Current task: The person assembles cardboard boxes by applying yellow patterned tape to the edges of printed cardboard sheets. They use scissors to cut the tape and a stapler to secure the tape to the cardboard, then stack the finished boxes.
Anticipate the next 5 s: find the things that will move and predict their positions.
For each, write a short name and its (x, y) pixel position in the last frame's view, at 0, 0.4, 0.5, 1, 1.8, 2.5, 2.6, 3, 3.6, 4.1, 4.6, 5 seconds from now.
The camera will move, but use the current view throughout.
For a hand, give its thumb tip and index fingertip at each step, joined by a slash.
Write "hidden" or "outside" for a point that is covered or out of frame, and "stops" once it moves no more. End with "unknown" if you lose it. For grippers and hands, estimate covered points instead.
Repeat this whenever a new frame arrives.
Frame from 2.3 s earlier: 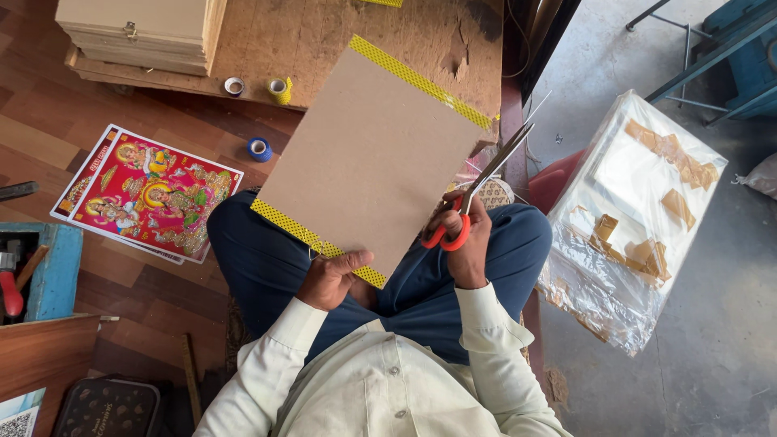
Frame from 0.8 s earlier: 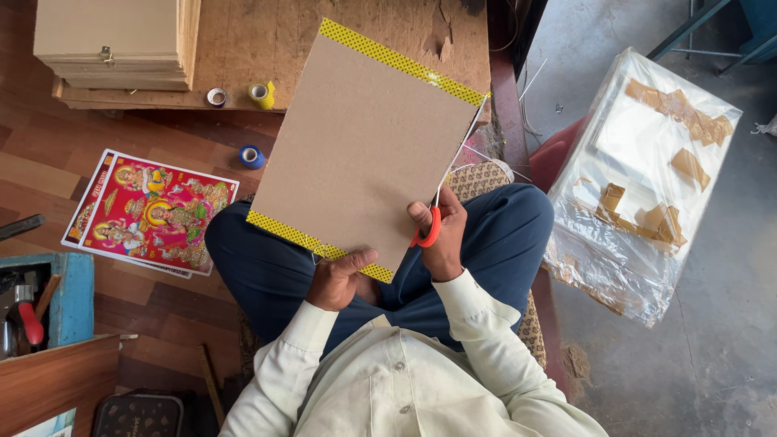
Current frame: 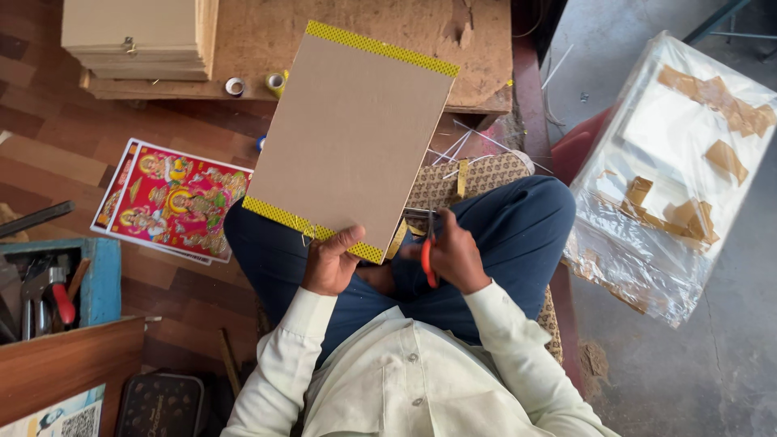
printed cardboard sheet with yellow taped edges: (352, 141) (360, 136) (361, 135) (344, 118) (418, 70) (381, 69) (379, 68) (378, 74) stops
orange-handled scissors: (430, 240) (399, 256) (398, 258) (394, 253) stops
yellow patterned tape roll: (277, 84) (277, 84) (277, 84) (277, 84) (277, 84) (277, 84) (277, 84) (279, 86) (380, 147) (386, 157) (331, 145) (309, 134)
left hand: (355, 232)/(352, 211) (343, 212)/(342, 187) (344, 211)/(343, 188) (358, 221)/(359, 212) (379, 133)/(335, 107) (357, 142)/(340, 132) (352, 141)/(331, 126) (304, 111)/(283, 88) (378, 168)/(379, 156) (398, 176)/(390, 169) (356, 161)/(340, 161) (331, 147)/(311, 143)
right hand: (407, 249)/(438, 214) (407, 281)/(404, 247) (405, 283)/(395, 247) (436, 166)/(418, 155) (506, 95)/(506, 105) (453, 132)/(461, 111) (449, 130)/(459, 109) (443, 144)/(453, 127) (405, 157)/(400, 142) (404, 159)/(404, 160) (463, 129)/(466, 138) (475, 127)/(477, 138)

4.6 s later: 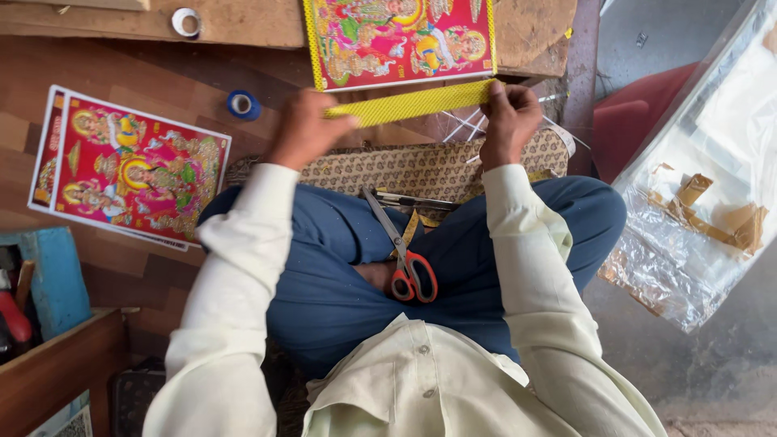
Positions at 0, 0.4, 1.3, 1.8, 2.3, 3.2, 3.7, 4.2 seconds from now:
yellow patterned tape roll: (328, 115) (298, 104) (299, 108) (309, 101) (308, 100) (306, 108) stops
left hand: (356, 123)/(335, 120) (325, 106)/(299, 98) (327, 106)/(318, 98) (336, 98)/(324, 94) (334, 96)/(325, 95) (327, 96)/(326, 93) (332, 92)/(331, 90) (329, 82)/(331, 86)
right hand: (491, 83)/(493, 94) (506, 81)/(506, 94) (508, 81)/(508, 92) (514, 77)/(518, 90) (513, 76)/(517, 89) (433, 95)/(451, 61) (418, 123)/(436, 69) (461, 127)/(492, 93)

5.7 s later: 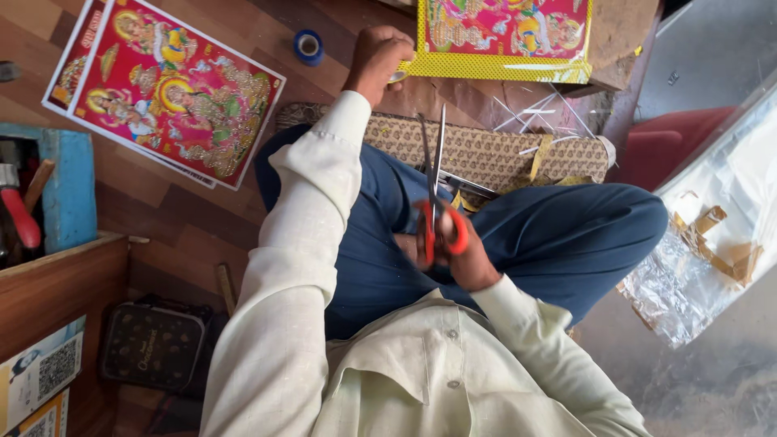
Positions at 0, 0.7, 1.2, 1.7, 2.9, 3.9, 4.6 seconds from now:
printed cardboard sheet with yellow taped edges: (505, 12) (505, 12) (505, 12) (505, 12) (554, 33) outside outside
orange-handled scissors: (433, 194) (419, 120) (432, 165) (453, 211) (427, 218) stops
yellow patterned tape roll: (397, 73) (398, 75) outside hidden outside stops
left hand: (411, 51)/(413, 49) (411, 55)/(415, 51) outside outside (488, 92)/(492, 102) outside outside
right hand: (447, 213)/(417, 209) (414, 134)/(404, 128) (420, 183)/(429, 160) (448, 235)/(459, 201) (507, 101)/(500, 101) outside outside

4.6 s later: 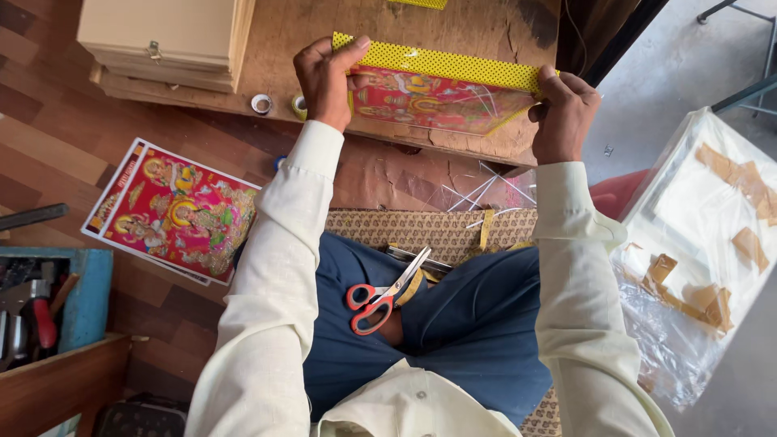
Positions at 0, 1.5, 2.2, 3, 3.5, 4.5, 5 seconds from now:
printed cardboard sheet with yellow taped edges: (439, 95) (427, 91) (443, 82) (440, 93) (436, 90) (361, 179) (361, 183)
left hand: (360, 38)/(359, 50) (376, 35)/(362, 57) (451, 80)/(473, 36) (442, 71)/(451, 68) (373, 62)/(362, 53) (424, 137)/(421, 125) unknown
right hand: (547, 69)/(537, 83) (484, 75)/(488, 56) (486, 89)/(505, 45) (471, 78)/(467, 65) (530, 77)/(538, 71) (430, 235)/(436, 225) (382, 296)/(394, 281)

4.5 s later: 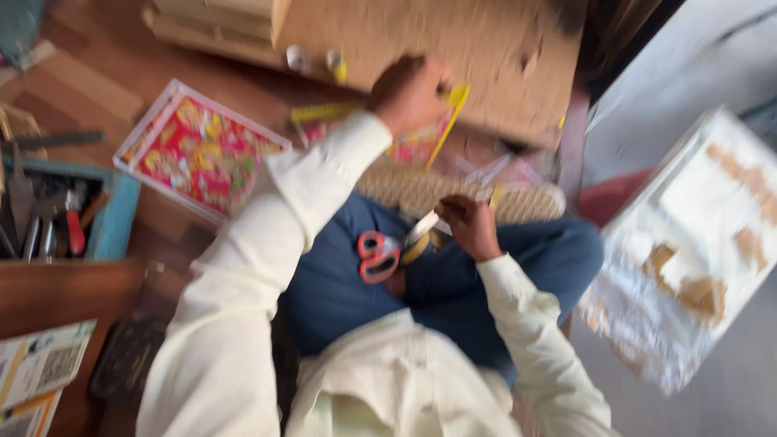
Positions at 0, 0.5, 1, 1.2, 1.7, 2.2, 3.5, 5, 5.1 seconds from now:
printed cardboard sheet with yellow taped edges: (382, 134) (382, 137) (382, 140) (388, 140) (392, 142) (374, 145) (387, 158) (396, 156) (395, 156)
orange-handled scissors: (398, 245) (398, 247) (398, 247) (398, 247) (398, 247) (423, 258) (528, 192) (454, 246) (453, 246)
right hand: (440, 206)/(446, 199) (388, 257)/(400, 244) (456, 180)/(451, 176) (463, 154)/(457, 157) (374, 251)/(386, 253) (429, 263)/(409, 264) (534, 256)/(540, 194) (440, 282)/(468, 253) (438, 281)/(467, 257)

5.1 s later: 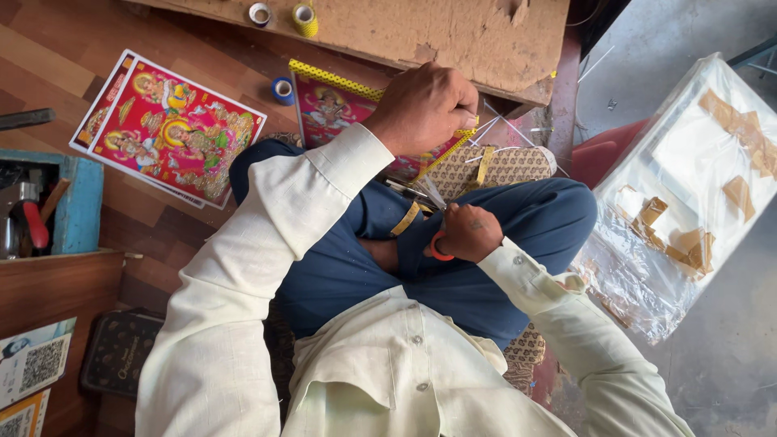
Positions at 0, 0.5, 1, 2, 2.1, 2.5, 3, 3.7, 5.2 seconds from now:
printed cardboard sheet with yellow taped edges: (376, 124) (361, 123) (350, 126) (360, 129) (361, 128) (360, 128) (369, 128) (364, 132) (358, 130)
orange-handled scissors: (443, 214) (435, 218) (431, 228) (538, 163) (539, 162) (515, 151) (524, 134) (432, 228) (432, 228)
left hand: (474, 121)/(466, 118) (459, 103)/(450, 103) (448, 99)/(438, 102) (461, 124)/(450, 119) (461, 127)/(451, 123) (464, 126)/(453, 125) (459, 81)/(456, 70) (461, 127)/(465, 112) (474, 105)/(466, 78)
right hand: (429, 250)/(458, 224) (431, 247)/(452, 231) (430, 240)/(430, 225) (557, 223)/(551, 156) (558, 219)/(551, 155) (556, 191)/(526, 144) (533, 181)/(535, 138) (463, 164)/(459, 154) (475, 146)/(470, 137)

